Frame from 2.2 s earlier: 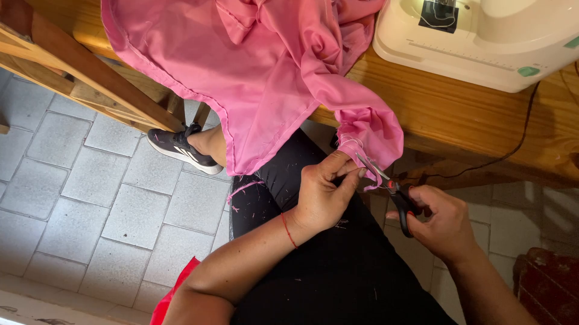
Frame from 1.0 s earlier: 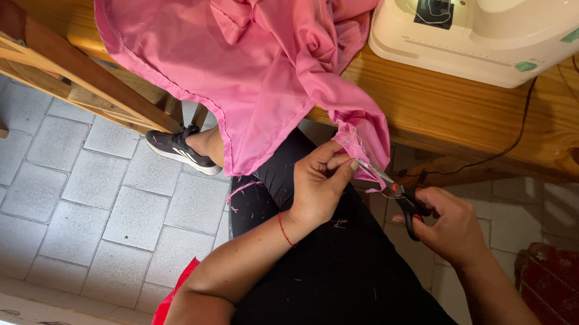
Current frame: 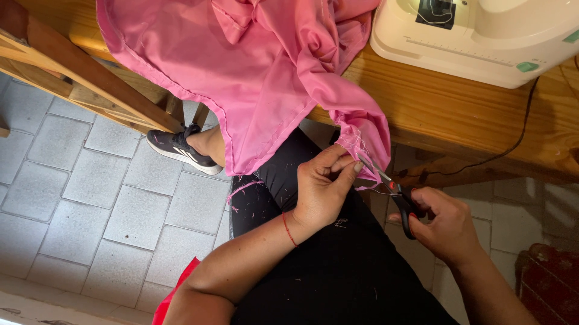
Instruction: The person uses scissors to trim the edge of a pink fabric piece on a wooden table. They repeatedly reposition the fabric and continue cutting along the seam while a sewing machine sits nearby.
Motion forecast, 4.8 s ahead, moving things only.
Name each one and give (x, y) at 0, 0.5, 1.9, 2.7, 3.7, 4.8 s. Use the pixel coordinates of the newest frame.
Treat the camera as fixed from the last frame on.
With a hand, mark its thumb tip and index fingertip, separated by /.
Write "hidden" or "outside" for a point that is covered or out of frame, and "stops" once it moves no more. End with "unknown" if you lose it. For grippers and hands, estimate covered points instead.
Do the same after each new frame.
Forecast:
pink fabric garment: (268, 68) (268, 67) (270, 66) outside outside outside
scissors with black and red handles: (394, 187) (398, 188) (447, 164) outside outside outside
left hand: (361, 164)/(362, 147) (350, 153)/(349, 149) (345, 155)/(347, 134) (284, 86)/(282, 94) outside (295, 8)/(294, 14)
right hand: (392, 216)/(409, 208) (408, 211)/(420, 212) (414, 197)/(433, 167) outside outside (342, 42)/outside

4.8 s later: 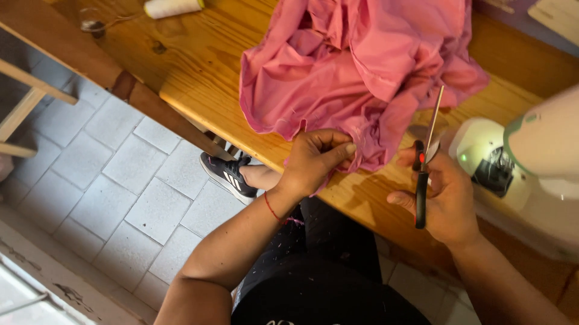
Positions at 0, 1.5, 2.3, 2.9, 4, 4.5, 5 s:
pink fabric garment: (357, 68) (352, 92) (348, 92) (347, 93) stops
scissors with black and red handles: (422, 161) (404, 233) (401, 224) stops
left hand: (355, 147)/(353, 150) (363, 178)/(365, 175) (366, 183)/(369, 181) (364, 183)/(368, 185) (362, 187)/(365, 187) (362, 187)/(364, 191) (364, 189)/(365, 192)
right hand: (389, 197)/(404, 157) (395, 262)/(424, 275) (393, 249)/(426, 266) (392, 251)/(428, 264) (397, 250)/(435, 262) (395, 251)/(432, 256) (396, 245)/(438, 260)

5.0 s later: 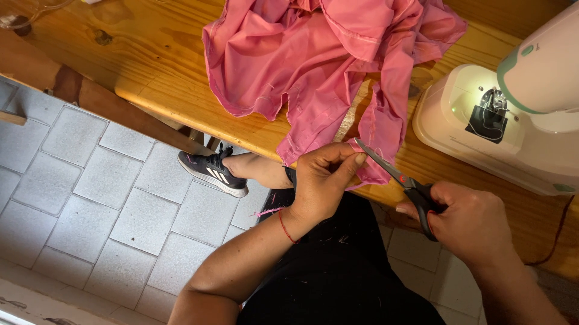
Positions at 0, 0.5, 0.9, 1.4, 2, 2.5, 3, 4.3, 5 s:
pink fabric garment: (327, 56) (330, 56) (331, 59) (332, 47) (328, 41) (313, 37) (296, 32) (360, 48) (380, 34)
scissors with black and red handles: (404, 181) (436, 177) (457, 181) (453, 171) (464, 182) stops
left hand: (363, 155)/(365, 158) (331, 136)/(335, 132) (331, 137)/(320, 116) (334, 149)/(318, 110) (241, 114)/(237, 77) (163, 106)/(169, 77) (188, 88)/(166, 61) (343, 176)/(322, 186) outside
right hand: (401, 208)/(445, 215) (419, 208)/(450, 213) (469, 220)/(495, 221) (465, 188)/(478, 160) (366, 149)/(356, 88) (380, 111)/(372, 98) (343, 47)/(362, 2) (334, 165)/(330, 127) (395, 179)/(366, 150)

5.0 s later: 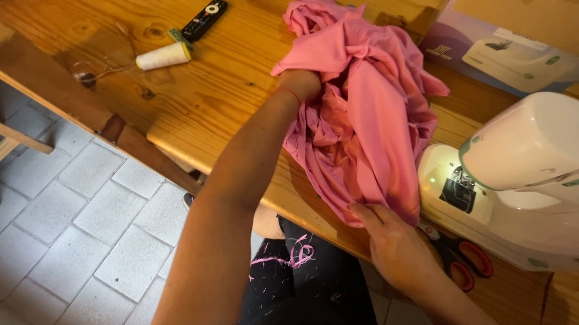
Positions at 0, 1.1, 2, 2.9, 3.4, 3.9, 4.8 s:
pink fabric garment: (366, 113) (344, 145) (351, 185) (329, 178) (324, 180) (324, 153) (325, 168)
scissors with black and red handles: (436, 237) (436, 237) (435, 247) (440, 250) (493, 283) (387, 201) (374, 219)
left hand: (323, 70)/(322, 52) (245, 119)/(220, 90) (326, 235)/(329, 239) (266, 203)/(274, 187) (281, 224)/(289, 218) (216, 147)/(222, 146) (226, 160)/(229, 152)
right hand: (378, 235)/(352, 205) (397, 250)/(375, 245) (445, 259)/(442, 244) (472, 290)/(475, 270) (473, 321)/outside (379, 222)/(389, 199) (370, 249)/(391, 239)

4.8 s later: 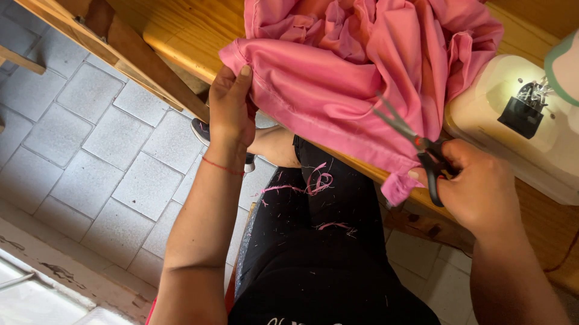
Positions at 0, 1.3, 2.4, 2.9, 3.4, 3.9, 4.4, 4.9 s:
pink fabric garment: (366, 81) (357, 87) (356, 89) (355, 89) (356, 92) stops
scissors with black and red handles: (421, 144) (405, 168) (395, 167) (401, 169) (403, 176) (403, 177) (400, 177) (403, 183)
left hand: (247, 66)/(249, 57) (337, 156)/(339, 147) (340, 165)/(341, 155) (338, 165)/(339, 158) (336, 168)/(337, 152) (336, 170)/(338, 157) (340, 173)/(341, 165) (337, 175)/(336, 166)
right hand: (407, 177)/(431, 168) (413, 200)/(456, 190) (416, 187)/(442, 180) (417, 191)/(450, 183) (414, 202)/(451, 191) (418, 195)/(451, 189) (438, 190)/(447, 186) (414, 204)/(449, 196)

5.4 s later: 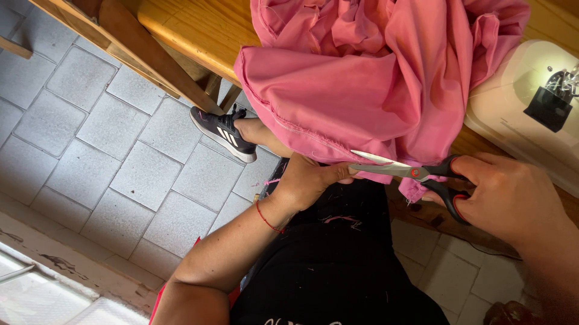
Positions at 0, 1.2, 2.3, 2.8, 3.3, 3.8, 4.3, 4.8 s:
left hand: (355, 168)/(354, 162) (360, 169)/(357, 166) (356, 167)/(349, 150) (357, 176)/(353, 160) (368, 173)/(362, 137) (373, 179)/(365, 142) (361, 174)/(354, 133) (362, 176)/(365, 155)

